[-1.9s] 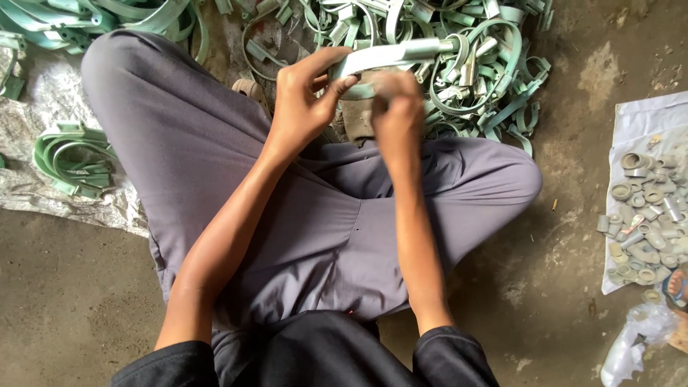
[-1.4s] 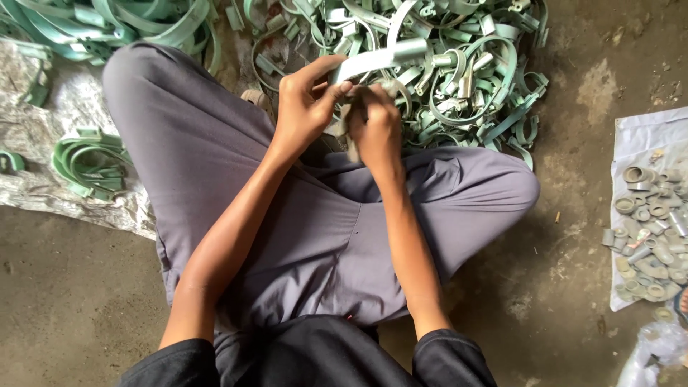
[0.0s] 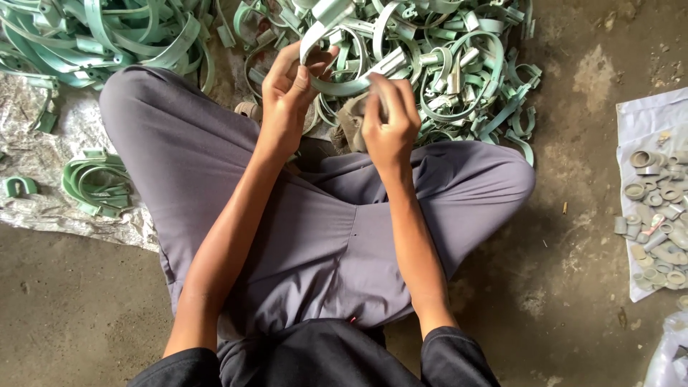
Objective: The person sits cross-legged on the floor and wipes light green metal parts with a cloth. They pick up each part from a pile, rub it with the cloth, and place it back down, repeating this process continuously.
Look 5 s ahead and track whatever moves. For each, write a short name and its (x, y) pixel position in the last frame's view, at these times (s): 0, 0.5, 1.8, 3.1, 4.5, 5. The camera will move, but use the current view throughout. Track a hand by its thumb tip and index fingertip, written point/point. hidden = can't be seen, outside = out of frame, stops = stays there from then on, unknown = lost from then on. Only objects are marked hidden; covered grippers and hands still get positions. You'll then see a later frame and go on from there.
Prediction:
light green curved metal clamp: (308, 52) (318, 57) (349, 84) (305, 70) (305, 87) (341, 99)
dirty beige wiping cloth: (354, 120) (353, 120) (347, 122) (359, 119) (394, 176) (395, 156)
left hand: (309, 68)/(317, 41) (316, 74)/(315, 47) (340, 92)/(337, 80) (300, 70)/(302, 51) (305, 91)/(305, 75) (339, 116)/(336, 99)
right hand: (377, 88)/(371, 76) (389, 81)/(384, 71) (347, 102)/(352, 107) (364, 99)/(360, 83) (473, 131)/(464, 119) (424, 101)/(426, 95)

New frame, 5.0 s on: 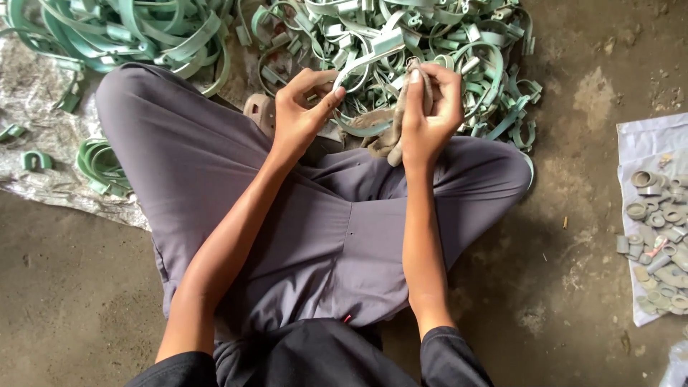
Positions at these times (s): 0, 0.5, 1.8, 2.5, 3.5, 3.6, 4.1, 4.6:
dirty beige wiping cloth: (391, 129) (368, 90) (356, 88) (397, 94) (379, 78) (381, 76) (382, 82) (378, 75)
left hand: (341, 90)/(339, 76) (352, 86)/(348, 77) (354, 83)/(351, 77) (354, 79)/(351, 70) (347, 71)/(337, 62) (354, 77)/(342, 68) (356, 76)/(345, 69) (349, 68)/(337, 61)
right hand: (419, 76)/(421, 71) (389, 63)/(389, 63) (371, 78)/(354, 68) (449, 65)/(434, 53) (407, 53)/(399, 49) (407, 54)/(398, 53) (403, 58)/(397, 58) (398, 55)/(395, 48)

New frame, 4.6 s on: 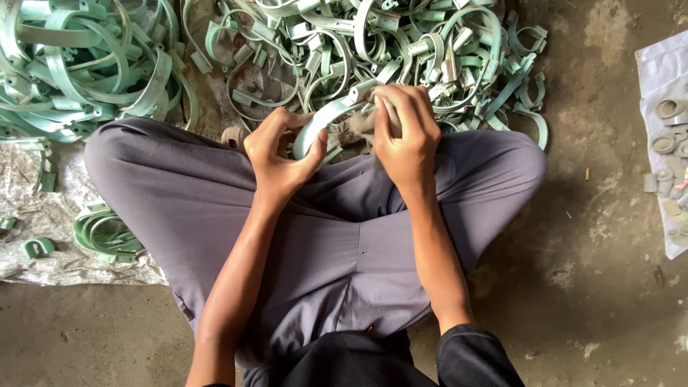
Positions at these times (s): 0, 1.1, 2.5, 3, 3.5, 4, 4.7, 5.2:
light green curved metal clamp: (315, 126) (318, 110) (326, 111) (330, 112) (331, 110) (327, 110) (304, 112) (336, 169)
dirty beige wiping cloth: (361, 125) (355, 129) (346, 134) (351, 133) (349, 129) (345, 136) (372, 119) (364, 135)
left hand: (327, 127)/(311, 118) (316, 122)/(311, 100) (325, 124)/(317, 104) (324, 126)/(316, 105) (329, 125)/(320, 107) (325, 122)/(323, 105) (278, 109)/(304, 102) (344, 129)/(357, 152)
right hand: (380, 95)/(375, 92) (375, 97)/(371, 93) (356, 105)/(357, 108) (369, 102)/(366, 96) (356, 105)/(361, 105) (366, 101)/(367, 97) (396, 89)/(395, 83) (375, 109)/(374, 106)

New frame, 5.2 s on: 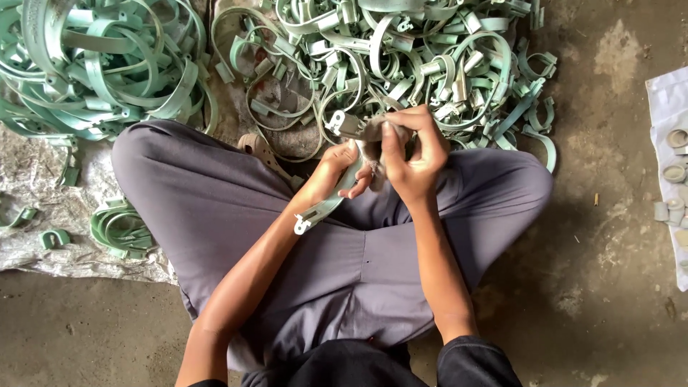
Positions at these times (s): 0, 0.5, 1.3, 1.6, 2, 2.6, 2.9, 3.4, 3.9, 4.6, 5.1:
light green curved metal clamp: (346, 177) (342, 177) (346, 138) (326, 116) (318, 128) (319, 164) (322, 166) (313, 162) (310, 119) (297, 117) (304, 119)
dirty beige wiping cloth: (375, 145) (377, 161) (400, 155) (411, 139) (382, 139) (362, 145) (343, 147) (319, 144) (320, 172) (320, 161) (321, 185)
left hand: (356, 140)/(367, 162) (349, 131)/(367, 149) (340, 130)/(349, 150) (311, 115)/(334, 128) (306, 110)/(331, 119) (314, 118)/(334, 117) (316, 118)/(340, 116) (298, 121)/(323, 119) (305, 111)/(328, 118) (299, 102)/(310, 112) (300, 109)/(310, 115)
right hand: (387, 121)/(386, 118) (393, 129)/(392, 125) (416, 108)/(415, 119) (453, 92)/(452, 91) (401, 117)/(399, 113) (377, 124)/(379, 119) (326, 141)/(330, 137) (310, 160)/(292, 154) (343, 177)/(324, 201) (304, 178)/(296, 174) (309, 182)/(301, 175)

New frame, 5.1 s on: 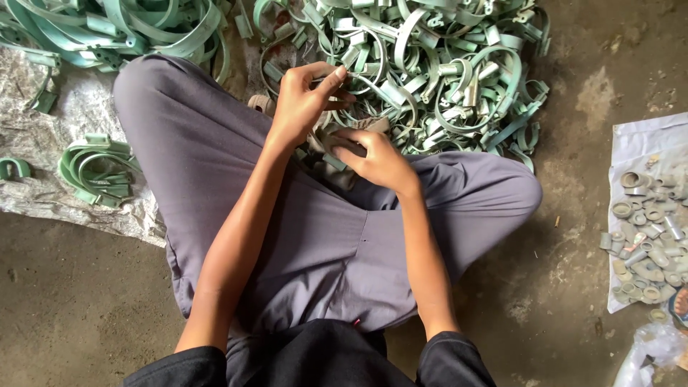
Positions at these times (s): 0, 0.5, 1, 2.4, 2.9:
light green curved metal clamp: (346, 82) (346, 95) (352, 98) outside outside
dirty beige wiping cloth: (344, 154) (345, 159) (345, 164) (336, 134) (345, 132)
left hand: (346, 70)/(351, 80) (352, 82)/(353, 94) (359, 84)/(351, 111) outside outside
right hand: (334, 148)/(325, 141) (328, 168)/(322, 152) (324, 161)/(329, 162) (359, 106)/(368, 92) (361, 103)/(358, 96)

